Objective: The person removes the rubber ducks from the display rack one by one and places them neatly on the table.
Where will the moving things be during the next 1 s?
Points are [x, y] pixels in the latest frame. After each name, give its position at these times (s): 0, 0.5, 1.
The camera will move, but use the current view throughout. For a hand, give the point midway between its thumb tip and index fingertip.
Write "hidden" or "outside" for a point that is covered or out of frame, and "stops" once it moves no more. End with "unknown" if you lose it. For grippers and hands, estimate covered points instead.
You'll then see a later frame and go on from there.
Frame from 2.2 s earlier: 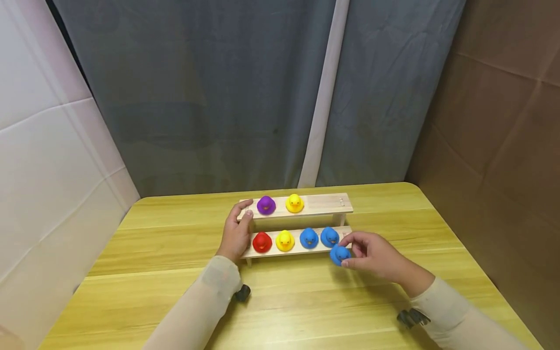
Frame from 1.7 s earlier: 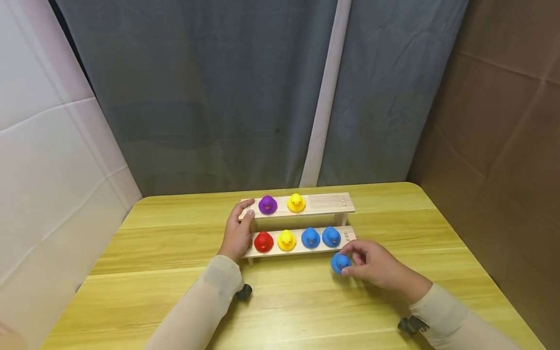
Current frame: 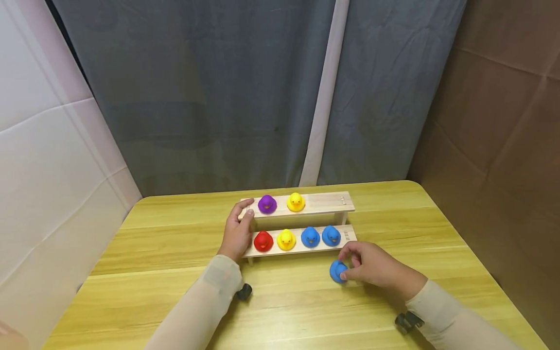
right hand: [327, 267] [325, 238] [307, 219]

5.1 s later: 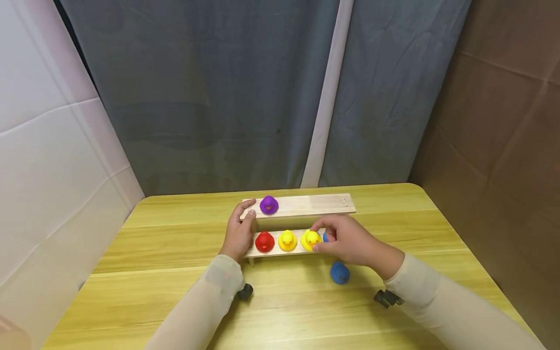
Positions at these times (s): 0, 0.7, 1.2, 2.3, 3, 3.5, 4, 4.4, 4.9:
yellow rubber duck: [311, 241] [317, 252] [319, 260] [318, 271] stops
right hand: [299, 241] [306, 253] [307, 260] [305, 272] [305, 274] [306, 275] [307, 263] [317, 228] [332, 197]

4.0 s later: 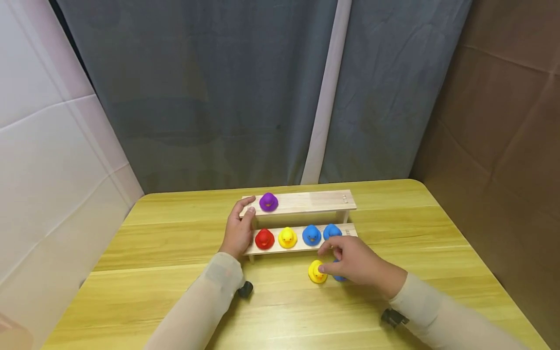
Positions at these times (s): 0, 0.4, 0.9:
right hand: [307, 261] [317, 225] [332, 194]

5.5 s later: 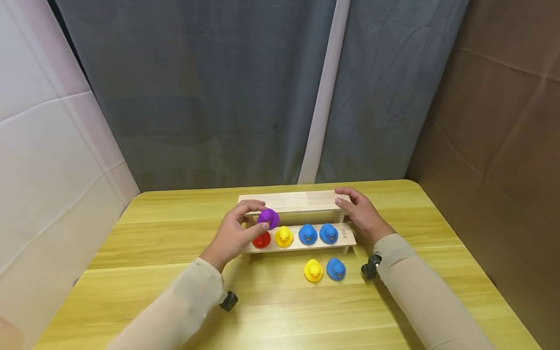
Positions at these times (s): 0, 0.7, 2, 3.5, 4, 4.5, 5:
purple rubber duck: [269, 219] [286, 254] [293, 271] stops
left hand: [257, 218] [277, 253] [285, 272] [281, 274] [279, 267] [261, 247] [249, 236]

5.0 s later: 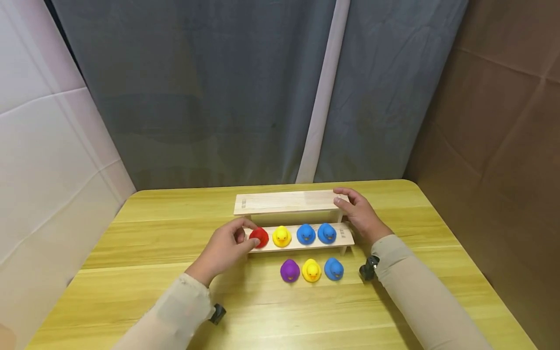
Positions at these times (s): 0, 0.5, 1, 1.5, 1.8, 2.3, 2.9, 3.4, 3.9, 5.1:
red rubber duck: [259, 237] [259, 237] [258, 237] [259, 237] [260, 238] [268, 246] [271, 254] [270, 258] [269, 263] [267, 271]
left hand: [247, 236] [247, 236] [248, 237] [248, 238] [249, 239] [256, 247] [260, 255] [259, 259] [258, 265] [258, 274]

